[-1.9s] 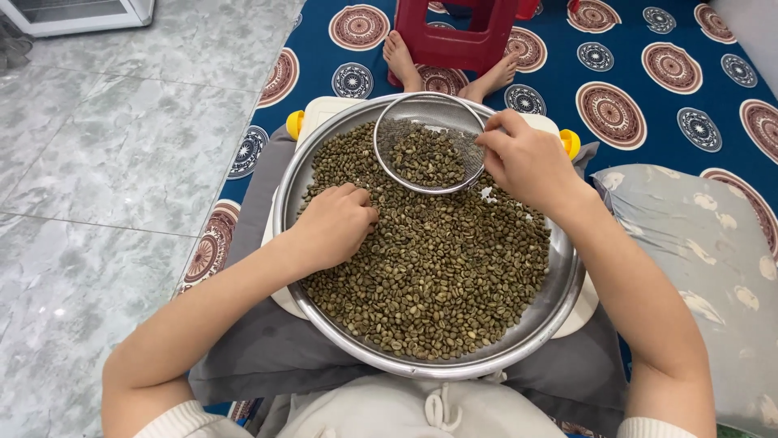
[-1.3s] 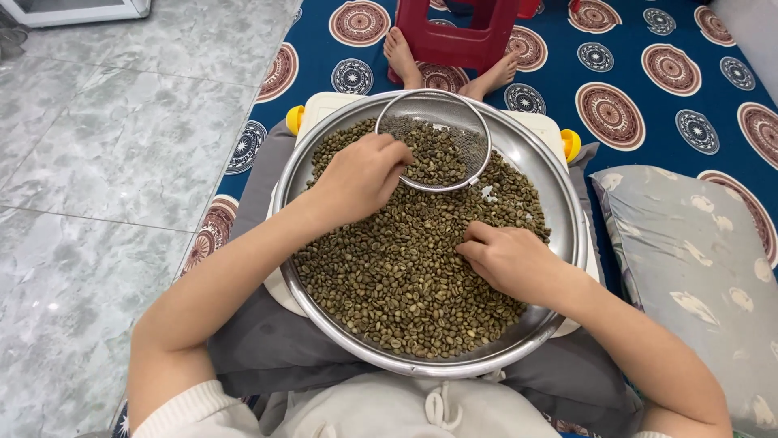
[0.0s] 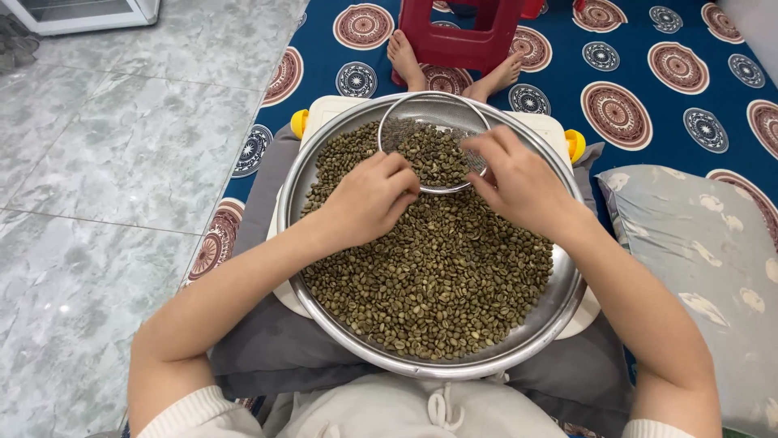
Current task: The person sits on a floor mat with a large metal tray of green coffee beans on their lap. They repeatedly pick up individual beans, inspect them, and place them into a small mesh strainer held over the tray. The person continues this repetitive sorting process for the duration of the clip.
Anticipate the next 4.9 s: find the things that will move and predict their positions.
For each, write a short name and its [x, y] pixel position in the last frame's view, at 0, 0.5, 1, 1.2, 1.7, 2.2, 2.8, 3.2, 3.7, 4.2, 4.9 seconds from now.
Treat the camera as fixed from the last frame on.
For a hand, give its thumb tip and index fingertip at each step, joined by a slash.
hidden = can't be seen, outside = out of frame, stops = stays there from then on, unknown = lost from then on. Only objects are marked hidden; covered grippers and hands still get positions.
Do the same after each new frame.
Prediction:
left hand: [412, 193]/[411, 190] [437, 216]/[435, 215] [445, 233]/[447, 226] [445, 237]/[447, 230] [442, 222]/[436, 218] [393, 222]/[393, 216] [393, 232]/[394, 222] [395, 221]/[394, 222] [392, 223]/[393, 225] [417, 206]/[425, 204] [419, 220]/[416, 213]
right hand: [476, 174]/[467, 153] [471, 234]/[468, 228] [480, 202]/[473, 197] [478, 188]/[468, 170] [471, 243]/[471, 244] [464, 170]/[459, 148] [468, 231]/[471, 231] [485, 227]/[481, 228] [469, 213]/[471, 215] [450, 218]/[447, 214] [444, 223]/[444, 221]

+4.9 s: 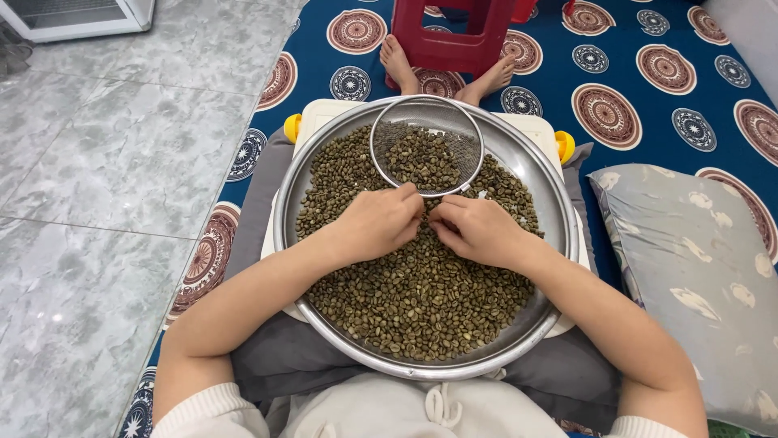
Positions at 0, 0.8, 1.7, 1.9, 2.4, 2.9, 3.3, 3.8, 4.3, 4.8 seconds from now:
left hand: [412, 220]/[409, 213] [403, 181]/[412, 176] [404, 229]/[405, 221] [404, 226]/[403, 222] [413, 201]/[411, 204] [415, 193]/[412, 197] [411, 194]/[410, 197] [408, 211]/[408, 211] [409, 221]/[411, 221] [406, 221]/[405, 217]
right hand: [437, 223]/[438, 221] [448, 166]/[446, 158] [433, 229]/[432, 224] [438, 224]/[436, 218] [446, 189]/[437, 182] [433, 223]/[430, 221] [459, 172]/[450, 130] [433, 227]/[433, 225] [444, 188]/[436, 177] [430, 228]/[424, 223]

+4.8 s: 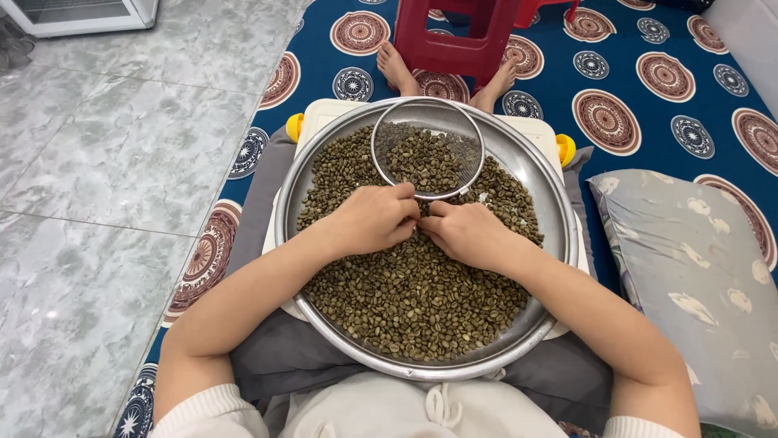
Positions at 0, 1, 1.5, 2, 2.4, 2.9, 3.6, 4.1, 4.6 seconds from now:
left hand: [409, 223]/[408, 218] [398, 221]/[401, 218] [404, 224]/[404, 218] [396, 175]/[406, 159] [402, 197]/[404, 197] [400, 215]/[404, 214] [392, 218]/[392, 217] [396, 219]/[398, 217] [400, 213]/[400, 209]
right hand: [432, 230]/[427, 225] [429, 220]/[423, 216] [426, 225]/[428, 223] [439, 231]/[442, 226] [435, 218]/[427, 209] [432, 218]/[436, 217] [431, 221]/[419, 215] [429, 218]/[427, 216] [444, 176]/[445, 172]

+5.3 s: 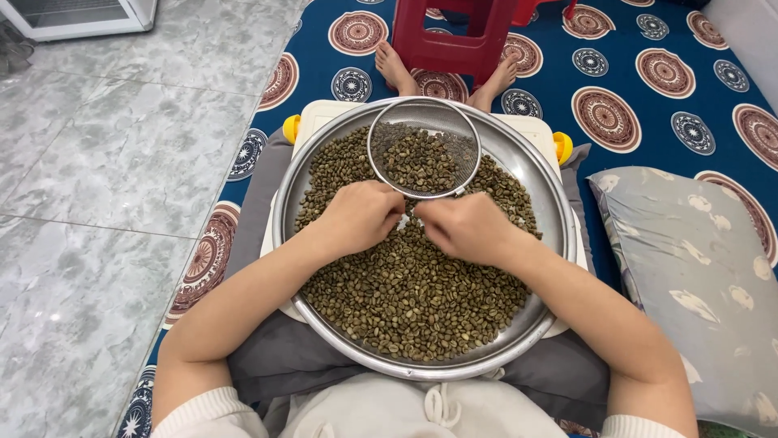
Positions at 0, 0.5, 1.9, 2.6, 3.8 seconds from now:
left hand: [393, 215]/[394, 214] [397, 232]/[397, 221] [390, 227]/[395, 221] [402, 216]/[405, 210] [399, 220]/[413, 183]
right hand: [430, 214]/[419, 213] [429, 235]/[427, 229] [423, 227]/[416, 224] [447, 191]/[429, 180] outside

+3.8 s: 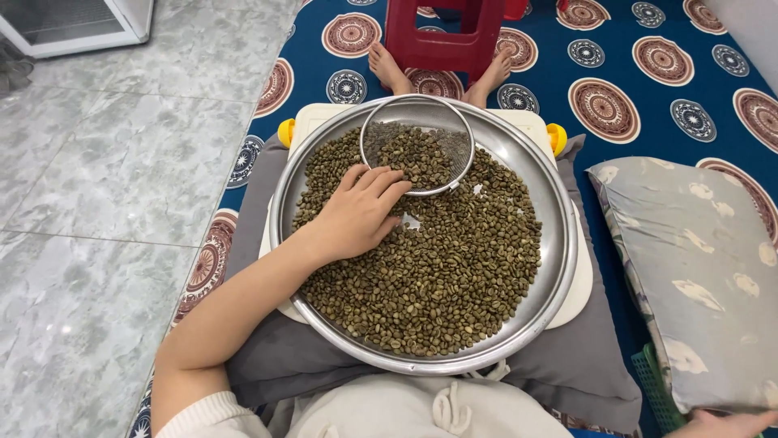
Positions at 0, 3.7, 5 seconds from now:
left hand: [393, 221]/[405, 183] [394, 209]/[405, 187] [399, 209]/[406, 199]

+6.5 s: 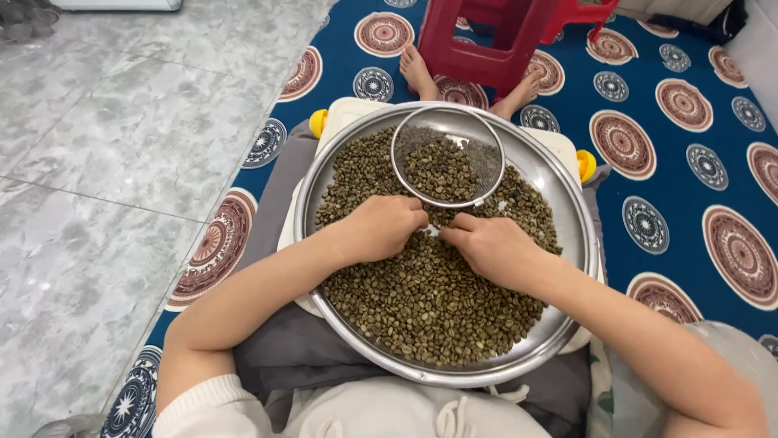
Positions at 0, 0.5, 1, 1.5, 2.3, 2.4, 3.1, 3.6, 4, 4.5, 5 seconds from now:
left hand: [408, 220]/[415, 224] [407, 230]/[408, 229] [407, 232]/[410, 228] [419, 191]/[427, 194] [414, 234]/[416, 236] [414, 233]/[417, 235] [422, 229]/[424, 231] [425, 233]/[424, 235] [421, 270]/[420, 251] [402, 332]/[421, 278] [439, 278]/[449, 234]
right hand: [458, 236]/[448, 234] [450, 235]/[452, 234] [439, 242]/[433, 233] [447, 241]/[448, 236] [505, 233]/[498, 229] [499, 238]/[493, 235] [464, 244]/[451, 240] [488, 185]/[476, 167] [484, 237]/[476, 232] [461, 340]/[441, 315] [490, 248]/[479, 236]

